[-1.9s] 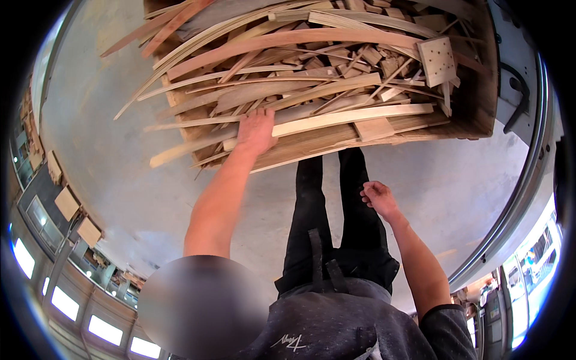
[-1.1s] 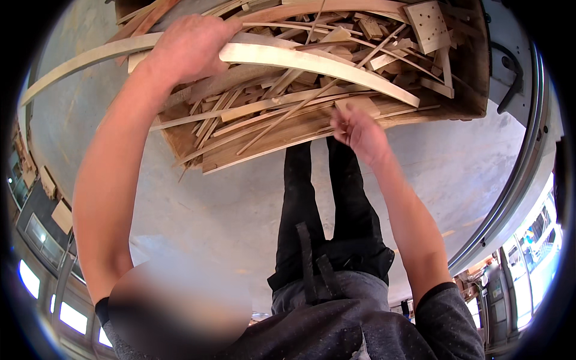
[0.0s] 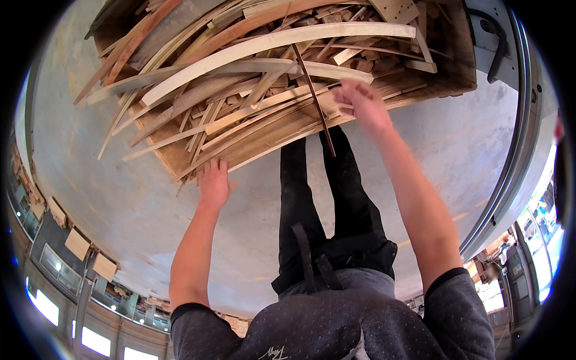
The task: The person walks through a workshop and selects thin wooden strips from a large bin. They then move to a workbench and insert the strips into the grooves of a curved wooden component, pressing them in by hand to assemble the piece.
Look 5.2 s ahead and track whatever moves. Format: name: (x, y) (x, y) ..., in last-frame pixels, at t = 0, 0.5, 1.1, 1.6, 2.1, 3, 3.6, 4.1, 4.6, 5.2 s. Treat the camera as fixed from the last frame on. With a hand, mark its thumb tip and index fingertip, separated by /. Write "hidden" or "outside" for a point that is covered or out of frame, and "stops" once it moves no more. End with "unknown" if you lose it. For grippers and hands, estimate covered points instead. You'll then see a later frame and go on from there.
thin brown wooden stick: (315, 99) (322, 98) (317, 113) (317, 113) (317, 113) (317, 113) (317, 113) hidden hidden hidden
long flat wooden board: (292, 129) (300, 112) (295, 129) (294, 131) (286, 122) (286, 122) (286, 122) hidden hidden hidden
short flat wooden slat: hidden hidden hidden hidden (356, 126) (220, 256) (164, 293) (85, 270) (67, 248) (41, 225)
left hand: (230, 178)/(223, 163) (208, 155)/(210, 151) (227, 173)/(228, 164) (228, 173)/(229, 165) (310, 151)/(303, 137) (215, 254)/(221, 248) (166, 295)/(171, 292) (86, 267)/(90, 269) (67, 251)/(70, 251) (38, 220)/(40, 220)
right hand: (345, 85)/(340, 84) (337, 151)/(336, 150) (333, 101)/(332, 88) (329, 113)/(339, 99) (357, 120)/(356, 108) (263, 270)/(274, 273) (162, 298)/(167, 295) (83, 275)/(86, 273) (64, 246)/(67, 247) (37, 217)/(39, 218)

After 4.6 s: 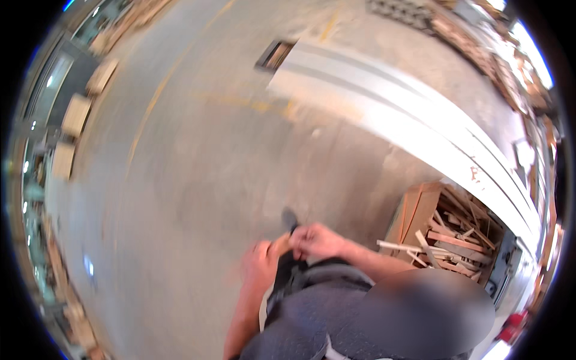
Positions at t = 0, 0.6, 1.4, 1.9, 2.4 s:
short flat wooden slat: (281, 245) (203, 111) (203, 24) outside outside
left hand: (275, 247)/(271, 249) (217, 106)/(213, 109) (213, 21)/(211, 23) outside outside
right hand: (292, 242)/(294, 248) (230, 106)/(233, 114) (220, 25)/(221, 29) outside outside

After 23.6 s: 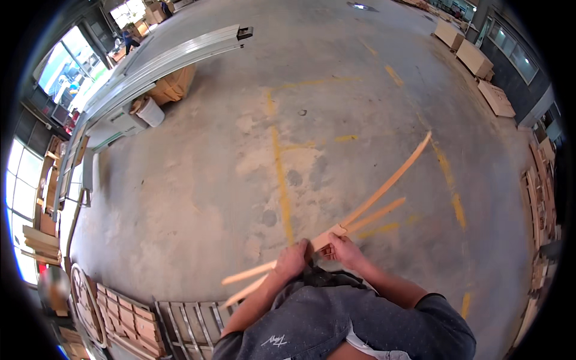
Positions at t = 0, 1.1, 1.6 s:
bunch of long thin wooden strips: (333, 234) (342, 77) (344, 62)
left hand: (309, 255)/(305, 249) outside outside
right hand: (329, 238)/(320, 243) (337, 77)/(339, 80) (342, 63)/(344, 64)

